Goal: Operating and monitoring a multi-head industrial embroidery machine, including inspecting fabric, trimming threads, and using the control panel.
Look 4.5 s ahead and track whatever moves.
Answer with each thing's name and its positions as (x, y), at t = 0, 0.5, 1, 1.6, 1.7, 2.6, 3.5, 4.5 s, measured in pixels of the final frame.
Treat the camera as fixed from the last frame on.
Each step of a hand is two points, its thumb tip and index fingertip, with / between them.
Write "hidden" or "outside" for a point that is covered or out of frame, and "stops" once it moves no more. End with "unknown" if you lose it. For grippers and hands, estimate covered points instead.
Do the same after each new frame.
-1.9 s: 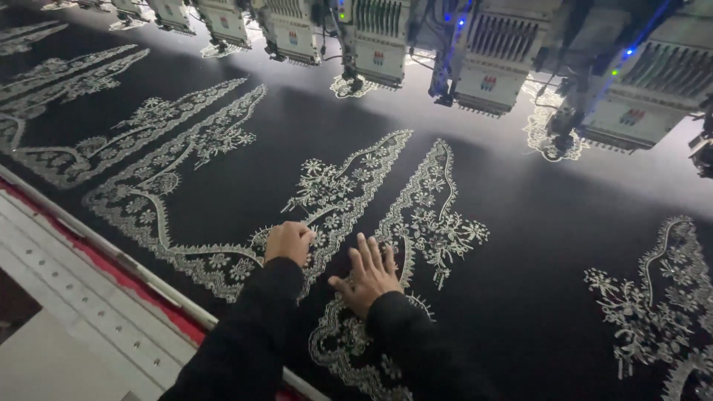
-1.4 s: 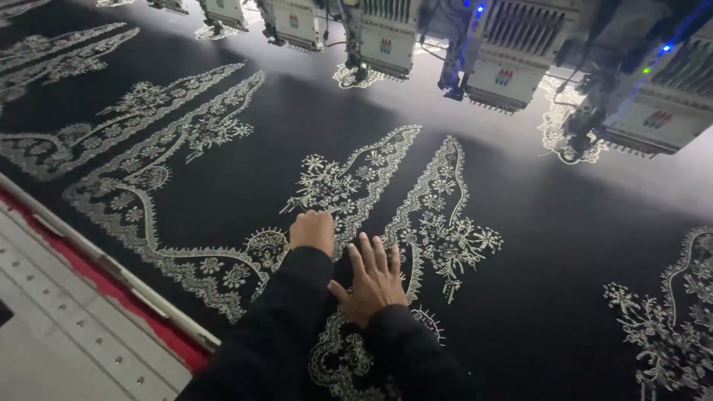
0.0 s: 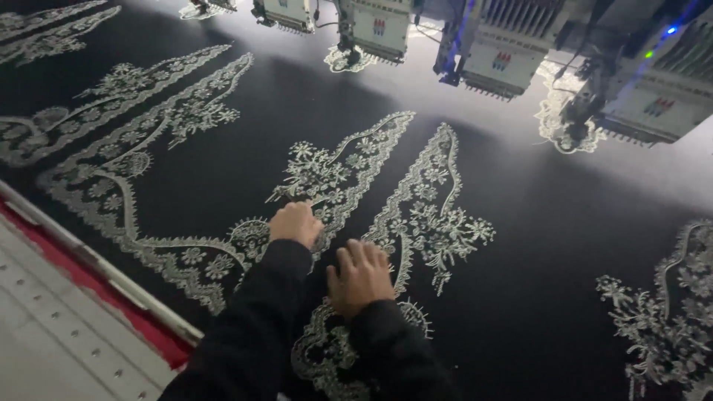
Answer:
left hand: (313, 219)/(305, 222) (312, 225)/(306, 234) (310, 227)/(308, 236) (286, 240)/(283, 248) (278, 235)/(272, 243) (298, 236)/(289, 244) (289, 257)/(287, 261) (346, 242)/(328, 263)
right hand: (330, 270)/(339, 255) (333, 270)/(343, 255) (335, 270)/(345, 257) (336, 269)/(344, 255) (335, 270)/(343, 256) (335, 268)/(344, 256) (340, 266)/(348, 257) (343, 265)/(330, 238)

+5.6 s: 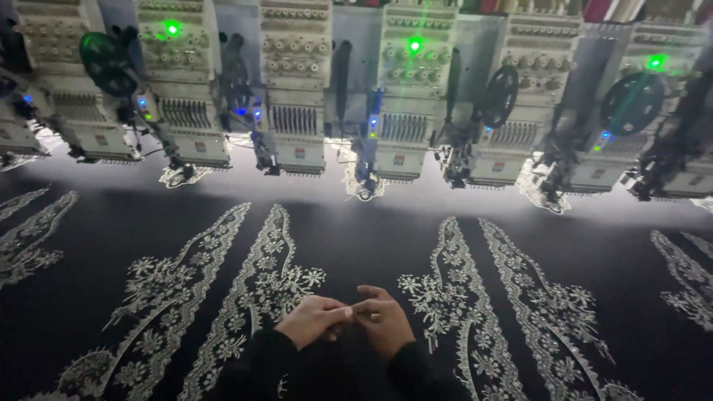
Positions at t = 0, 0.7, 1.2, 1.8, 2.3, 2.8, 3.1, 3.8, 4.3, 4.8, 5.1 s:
bunch of loose thread ends: hidden hidden hidden hidden hidden hidden hidden hidden (476, 209) (379, 242) (377, 241)
left hand: (351, 311)/(354, 320) (432, 333)/(427, 327) (476, 329)/(471, 324) (505, 278)/(501, 278) (489, 247)/(490, 245) (476, 206)/(477, 204) (479, 202)/(481, 201) (499, 214)/(509, 214) (471, 201)/(477, 202) (367, 221)/(372, 225) (368, 219)/(372, 224)
right hand: (350, 314)/(347, 313) (480, 361)/(486, 347) (521, 354)/(519, 344) (521, 301)/(516, 303) (499, 252)/(494, 252) (494, 203)/(492, 201) (495, 191)/(492, 192) (505, 180)/(498, 178) (483, 202)/(481, 200) (397, 207)/(392, 206) (402, 187)/(411, 191)

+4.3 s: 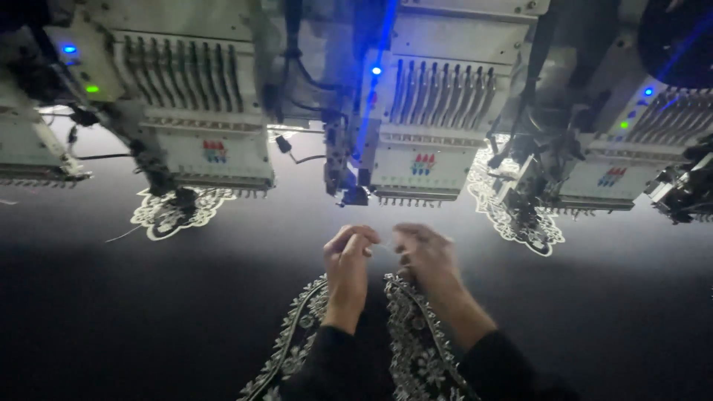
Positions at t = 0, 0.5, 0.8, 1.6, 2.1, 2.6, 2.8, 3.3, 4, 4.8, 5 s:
bunch of loose thread ends: (382, 246) (137, 334) (125, 337) (164, 312) (180, 329) (121, 283) (56, 271) hidden hidden (61, 237) (51, 237)
left hand: (366, 235)/(379, 236) (122, 285)/(127, 296) (123, 282)/(126, 294) (163, 268)/(197, 257) (182, 293)/(203, 289) (101, 256)/(121, 257) (18, 252)/(34, 270) outside/(12, 220) (7, 184)/(20, 191) (31, 181)/(43, 179) outside
right hand: (398, 232)/(397, 227) (225, 244)/(216, 241) (265, 200)/(283, 207) (177, 326)/(151, 330) (260, 181)/(256, 182) (239, 196)/(232, 186) (103, 239)/(95, 241) (79, 204)/(87, 200) (73, 199)/(90, 196) (76, 202)/(88, 204) (79, 207)/(84, 213)

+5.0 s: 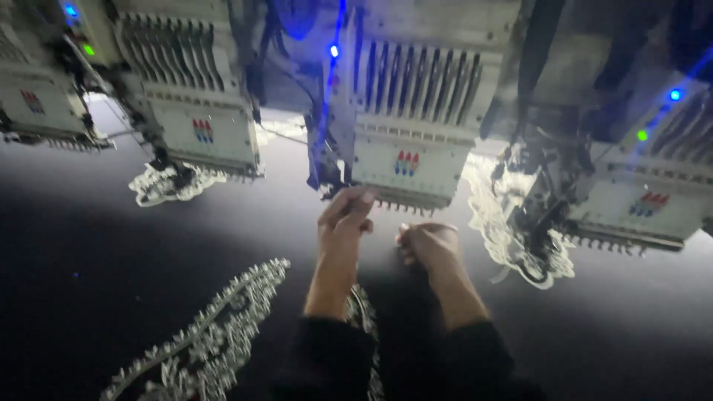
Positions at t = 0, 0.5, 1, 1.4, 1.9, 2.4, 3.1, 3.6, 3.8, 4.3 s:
bunch of loose thread ends: (391, 262) (389, 263) (380, 251) (401, 264) (378, 280) hidden hidden hidden hidden hidden
left hand: (370, 196)/(374, 194) (370, 203)/(383, 222) (395, 209)/(403, 240) (359, 204)/(359, 226) (354, 203)/(358, 237) (387, 303)/(383, 270) outside unknown
right hand: (406, 233)/(402, 237) (392, 222)/(381, 224) (392, 268)/(382, 275) (409, 232)/(398, 226) (400, 197)/(394, 189) (381, 271)/(369, 250) outside unknown

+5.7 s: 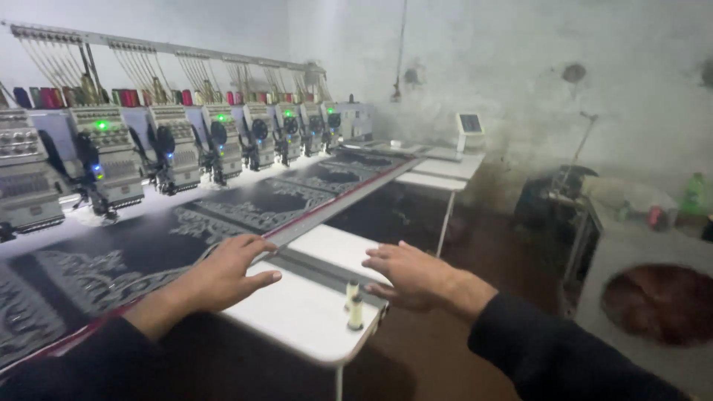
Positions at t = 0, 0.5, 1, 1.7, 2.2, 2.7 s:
left hand: (279, 272)/(277, 250) (355, 208)/(347, 198) (380, 166)/(372, 163) (359, 156)/(351, 152) (345, 151)/(342, 151) (322, 167)/(321, 168)
right hand: (366, 288)/(365, 263) (413, 215)/(404, 204) (408, 174)/(400, 168) (383, 162)/(374, 158) (362, 160)/(356, 158) (339, 165)/(335, 165)

